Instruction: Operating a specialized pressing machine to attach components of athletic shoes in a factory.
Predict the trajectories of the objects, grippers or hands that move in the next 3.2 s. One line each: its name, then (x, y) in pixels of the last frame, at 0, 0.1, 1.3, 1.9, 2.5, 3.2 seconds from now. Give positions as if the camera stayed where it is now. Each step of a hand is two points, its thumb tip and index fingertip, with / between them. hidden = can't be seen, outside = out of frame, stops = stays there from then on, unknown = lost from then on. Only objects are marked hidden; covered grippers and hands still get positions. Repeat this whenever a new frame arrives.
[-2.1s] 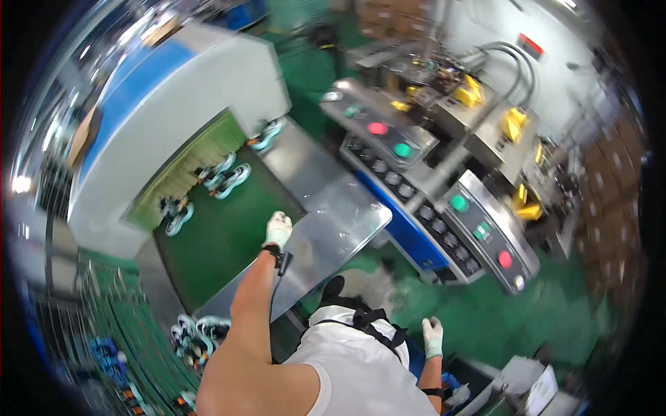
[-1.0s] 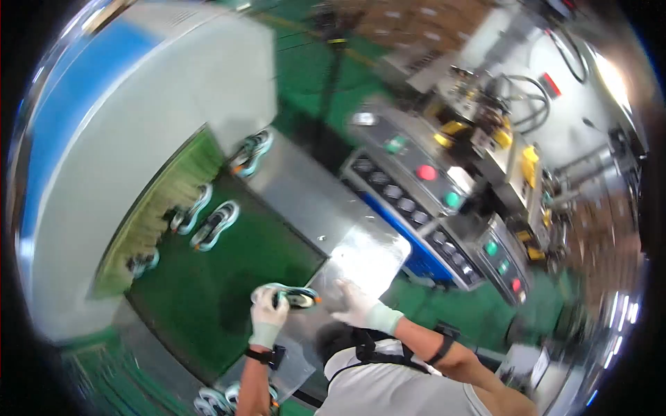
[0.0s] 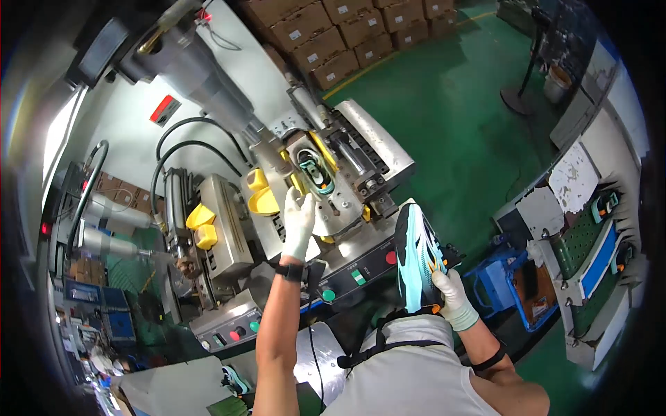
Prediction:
black and turquoise sneaker: (421, 258) (429, 252) (315, 161) (311, 142) stops
black and turquoise sneaker: (313, 172) (313, 172) (309, 377) (320, 368) stops
black and turquoise sneaker: outside outside outside outside (285, 411) (266, 365)
left hand: (309, 196)/(295, 187) (312, 181)/(300, 180) (309, 394)/(304, 390) (339, 367)/(325, 365) (294, 409)/(286, 411) (243, 374)/(225, 361)
right hand: (435, 274)/(422, 264) (438, 278)/(426, 266) (309, 169)/(319, 162) (352, 291)/(329, 270) (404, 320)/(403, 294) (286, 361)/(278, 350)

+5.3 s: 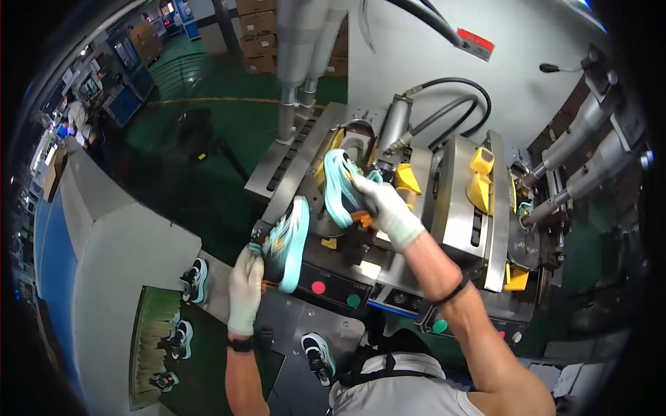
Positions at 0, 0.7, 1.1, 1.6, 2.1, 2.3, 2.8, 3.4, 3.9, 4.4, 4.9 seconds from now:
black and turquoise sneaker: (318, 358) (318, 358) (318, 358) (311, 353) (477, 415) outside hidden hidden hidden hidden hidden
black and turquoise sneaker: (349, 189) (348, 169) (342, 149) stops
black and turquoise sneaker: (286, 244) (282, 383) (284, 370) (287, 361) (460, 397) (517, 415) (547, 404) hidden hidden hidden (556, 402)
black and turquoise sneaker: (163, 381) (163, 381) (163, 381) (163, 381) (163, 381) (163, 381) (163, 381) (163, 381) (163, 381) (204, 401) (382, 410)
left hand: (259, 258)/(258, 244) (304, 380)/(290, 378) (306, 378)/(287, 373) (304, 370)/(293, 361) (432, 402)/(437, 391) outside/(506, 406) (538, 404)/(551, 391) (278, 354)/(271, 346) (189, 395)/(177, 400) (213, 399)/(208, 395) (374, 387)/(381, 375)
right hand: (355, 184)/(350, 185) (345, 145)/(347, 148) (361, 306)/(351, 279) (318, 352)/(325, 339) (462, 407)/(471, 399) outside outside (434, 376)/(443, 361) (442, 370)/(449, 365) (322, 389)/(322, 372) (382, 391)/(385, 369)

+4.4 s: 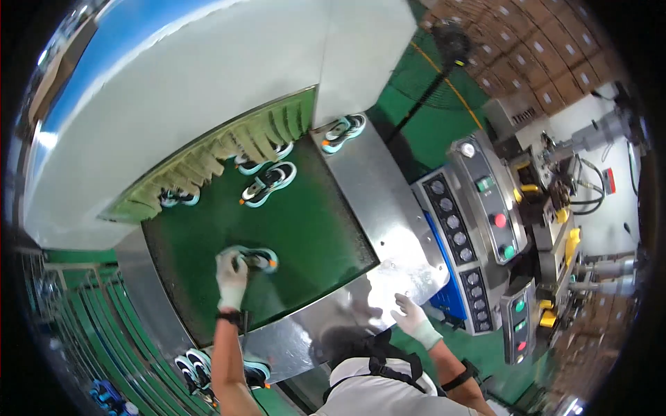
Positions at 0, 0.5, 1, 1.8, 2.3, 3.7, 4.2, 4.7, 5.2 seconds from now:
black and turquoise sneaker: hidden (566, 281) (566, 281) (556, 291) (414, 289) (412, 276) stops
black and turquoise sneaker: (252, 259) (507, 335) (545, 364) (568, 312) (542, 264) hidden (574, 276) stops
black and turquoise sneaker: (268, 183) (268, 183) (268, 183) (268, 183) (268, 183) (318, 254) (522, 298) (560, 289) (553, 279)
left hand: (244, 260)/(241, 253) (509, 314)/(524, 303) (555, 283)/(558, 270) (547, 282)/(544, 279) (394, 295)/(381, 279) (315, 259)/(302, 250) (504, 275)/(511, 255) (518, 233)/(518, 216) (528, 187)/(526, 162)
right hand: (394, 314)/(401, 297) (485, 329)/(484, 314) (520, 373)/(516, 359) (553, 310)/(549, 307) (533, 261)/(533, 263) (436, 330)/(445, 321) (512, 306)/(497, 287) (550, 308)/(540, 281) (546, 296)/(533, 277)

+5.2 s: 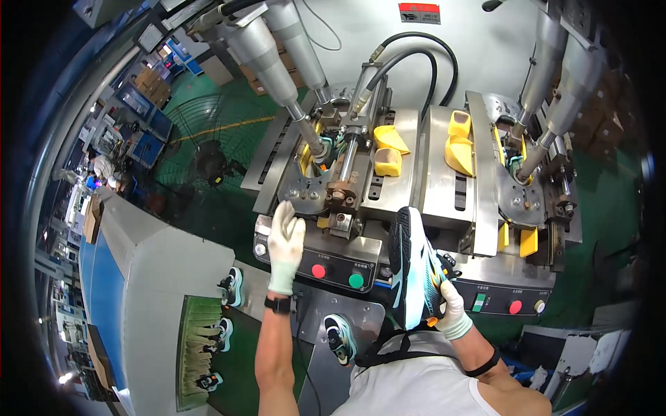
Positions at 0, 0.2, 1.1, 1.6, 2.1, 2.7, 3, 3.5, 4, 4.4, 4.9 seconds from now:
black and turquoise sneaker: (339, 339) (339, 339) (339, 339) (339, 339) (339, 339) (339, 339) (336, 344) (420, 366) hidden hidden hidden
black and turquoise sneaker: (324, 153) (324, 153) (298, 167) (276, 322) (305, 370) (313, 366) (304, 367) (390, 370) hidden hidden hidden
black and turquoise sneaker: (419, 270) (423, 267) (408, 250) (346, 159) (348, 150) (322, 185) hidden hidden hidden hidden hidden
left hand: (303, 222)/(286, 202) (310, 188)/(293, 173) (289, 183)/(295, 179) (281, 344)/(277, 336) (330, 374)/(314, 372) (338, 357)/(320, 352) (325, 365)/(320, 360) (380, 370)/(379, 360) (552, 408)/(571, 390) unknown
right hand: (444, 284)/(418, 269) (437, 291)/(422, 269) (417, 273)/(413, 260) (339, 156)/(347, 154) (323, 153)/(328, 158) (359, 301)/(350, 278) (332, 333)/(336, 318) (420, 370)/(434, 356) unknown

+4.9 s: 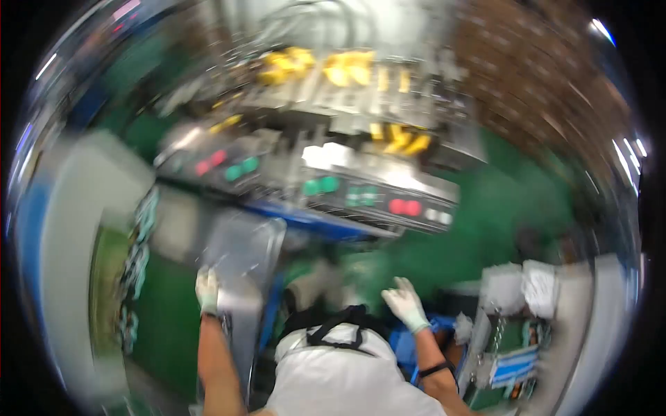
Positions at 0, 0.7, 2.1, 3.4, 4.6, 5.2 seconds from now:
black and turquoise sneaker: (403, 101) (403, 101) (403, 101) (234, 253) (230, 257) (230, 257)
black and turquoise sneaker: hidden (126, 350) (456, 187) (385, 107) hidden hidden
black and turquoise sneaker: (130, 283) (130, 283) (130, 283) (130, 283) (143, 286) (232, 256)
left hand: (216, 279)/(214, 277) (134, 349)/(128, 355) (367, 123)/(364, 109) (219, 275)/(211, 270) (149, 291)/(142, 286) (208, 267)/(210, 239)
right hand: (384, 295)/(394, 283) (384, 273)/(389, 269) (419, 231)/(392, 217) (377, 117)/(389, 121) (360, 272)/(366, 259) (243, 253)/(238, 261)

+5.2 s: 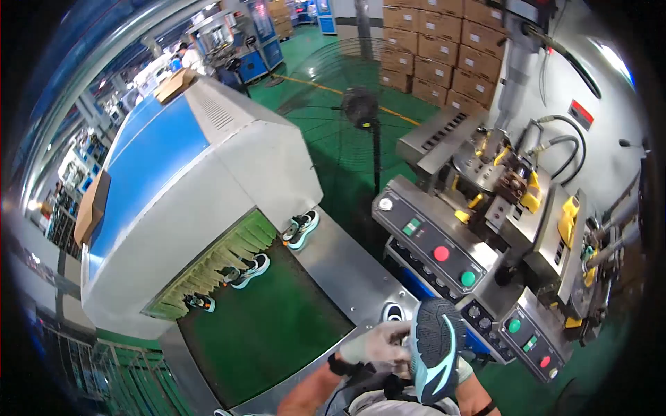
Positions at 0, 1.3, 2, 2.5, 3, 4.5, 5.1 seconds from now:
black and turquoise sneaker: (392, 315) (392, 315) (392, 315) (392, 315) (392, 315) outside hidden
black and turquoise sneaker: hidden (471, 169) (458, 176) (380, 278) (356, 336) (476, 393) hidden
black and turquoise sneaker: (435, 350) (541, 285) (545, 240) (472, 182) (488, 174) hidden hidden
left hand: (411, 351)/(419, 324) (460, 174)/(448, 158) (450, 171)/(447, 173) (358, 291)/(348, 277) (355, 366)/(341, 353) (450, 402)/(459, 391) unknown
right hand: (433, 345)/(415, 344) (528, 318)/(518, 297) (534, 280)/(525, 271) (468, 174)/(470, 175) (463, 171)/(464, 176) outside unknown

